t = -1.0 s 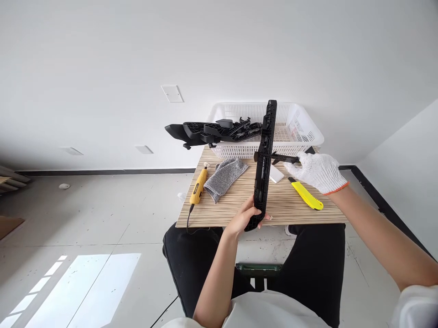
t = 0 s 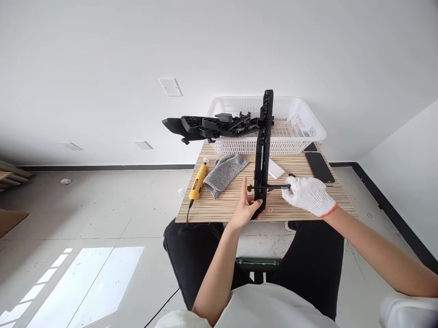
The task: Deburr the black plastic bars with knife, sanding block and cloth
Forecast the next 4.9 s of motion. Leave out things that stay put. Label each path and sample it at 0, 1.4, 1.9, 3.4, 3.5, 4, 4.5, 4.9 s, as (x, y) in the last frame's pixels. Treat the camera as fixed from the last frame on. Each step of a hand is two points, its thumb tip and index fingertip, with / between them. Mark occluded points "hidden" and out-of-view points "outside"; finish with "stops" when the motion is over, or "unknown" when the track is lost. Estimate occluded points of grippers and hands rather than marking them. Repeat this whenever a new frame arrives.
left hand: (264, 198)/(243, 177) (265, 200)/(258, 180) (264, 200)/(259, 179) (265, 200)/(259, 180) (265, 200)/(259, 180) (266, 199)/(258, 178) (266, 200)/(264, 184) (267, 198)/(262, 180)
right hand: (285, 186)/(292, 184) (279, 193)/(297, 193) (286, 189)/(296, 191) (286, 188)/(296, 191) (286, 188)/(296, 191) stops

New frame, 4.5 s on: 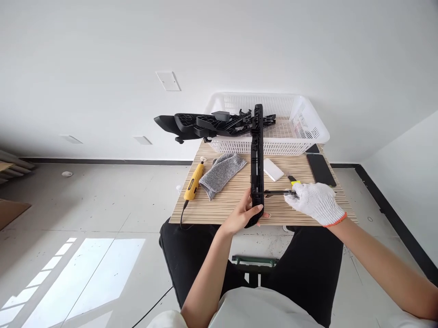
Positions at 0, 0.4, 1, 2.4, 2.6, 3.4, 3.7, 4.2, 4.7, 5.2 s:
black caliper: (283, 192) (280, 189) (281, 187) (278, 189) (277, 190) (278, 188) (277, 189) (275, 187) (277, 190) (276, 191)
left hand: (263, 206)/(262, 188) (264, 204)/(260, 183) (263, 206)/(261, 184) (263, 203)/(261, 184) (263, 204)/(261, 189) (263, 206)/(261, 189) (264, 206)/(261, 187) (263, 204)/(257, 181) (262, 202)/(255, 179) (262, 199)/(253, 177)
right hand: (289, 191)/(300, 194) (286, 190)/(298, 193) (281, 191)/(296, 190) (285, 192)/(296, 189) (279, 195)/(294, 188) (282, 192)/(292, 186) (283, 192)/(294, 187) (277, 191)/(290, 183) (284, 190)/(291, 187) (281, 190)/(292, 190)

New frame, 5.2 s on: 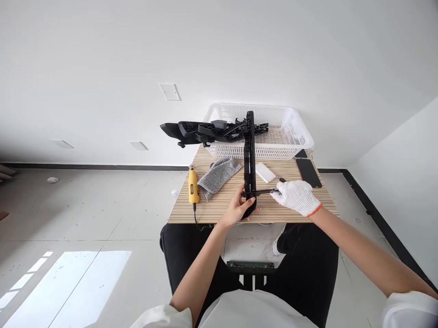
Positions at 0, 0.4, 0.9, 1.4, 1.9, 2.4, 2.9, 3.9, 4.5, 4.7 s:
black caliper: (269, 191) (268, 191) (270, 192) (273, 198) (274, 196) (274, 199) (277, 196) (286, 183) (306, 178) (295, 175)
left hand: (256, 197)/(248, 179) (254, 196)/(248, 181) (255, 198)/(250, 181) (255, 199)/(249, 178) (256, 199)/(249, 179) (256, 199)/(250, 180) (256, 199)/(251, 182) (257, 200)/(251, 180) (259, 202)/(250, 179) (258, 206)/(250, 182)
right hand: (274, 189)/(283, 190) (272, 190)/(281, 190) (273, 193)/(282, 192) (274, 198)/(283, 196) (278, 197)/(288, 196) (279, 199)/(289, 198) (281, 197)/(290, 195) (289, 189)/(294, 191) (310, 186)/(307, 180) (297, 185)/(297, 176)

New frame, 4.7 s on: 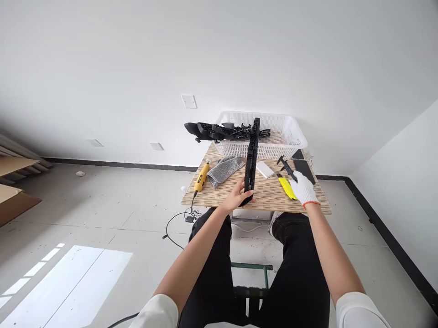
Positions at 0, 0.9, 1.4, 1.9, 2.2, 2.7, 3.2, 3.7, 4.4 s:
long black plastic bar: (252, 161) (240, 145) (249, 149) (249, 148) (250, 148) (252, 149) stops
yellow utility knife: (287, 187) (279, 185) (275, 184) (268, 187) (258, 190) (259, 193) (266, 185) (265, 186) (276, 175)
left hand: (255, 191)/(250, 174) (246, 178)/(246, 169) (255, 179)/(251, 179) (247, 174)/(252, 178) (241, 170)/(252, 179) (238, 172)/(251, 179) (242, 171)/(252, 177) (244, 174)/(246, 175) (250, 177)/(249, 174)

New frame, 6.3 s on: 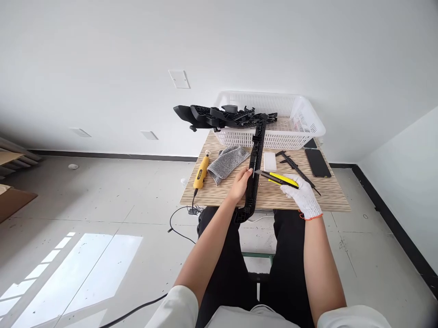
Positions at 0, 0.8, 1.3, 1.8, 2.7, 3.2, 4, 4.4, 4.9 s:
long black plastic bar: (255, 169) (252, 180) (250, 195) (251, 201) (258, 209) (258, 210) (257, 209) (257, 209) (257, 202)
yellow utility knife: (279, 179) (278, 183) (280, 179) (278, 181) (286, 171) (284, 173) stops
left hand: (253, 168)/(252, 173) (255, 169)/(255, 171) (255, 168)/(253, 173) (252, 166)/(255, 173) (269, 176)/(262, 169) (262, 175)/(258, 157) (264, 179)/(259, 163) (263, 178)/(259, 165) (254, 165)/(255, 176)

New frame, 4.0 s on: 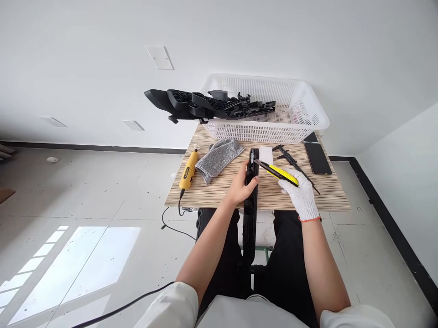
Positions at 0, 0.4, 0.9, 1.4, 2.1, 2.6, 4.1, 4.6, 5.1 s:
long black plastic bar: (250, 211) (250, 212) (251, 205) (251, 201) (253, 198) (253, 199) (246, 191) (246, 192) (255, 197)
yellow utility knife: (279, 173) (279, 172) (279, 170) (256, 175) (267, 173) (271, 173) (272, 178) (277, 173) (258, 186)
left hand: (258, 178)/(254, 160) (258, 177)/(254, 162) (248, 163)/(249, 175) (247, 162)/(249, 167) (251, 168)/(254, 167) (250, 168)/(254, 167) (244, 168)/(248, 163) (244, 168)/(250, 167) (245, 168)/(246, 164)
right hand: (280, 180)/(284, 170) (279, 180)/(281, 170) (269, 184)/(273, 179) (251, 187)/(256, 186) (267, 183)/(270, 178) (267, 182)/(271, 177) (269, 189)/(273, 181) (270, 184)/(275, 179) (257, 202)/(262, 194)

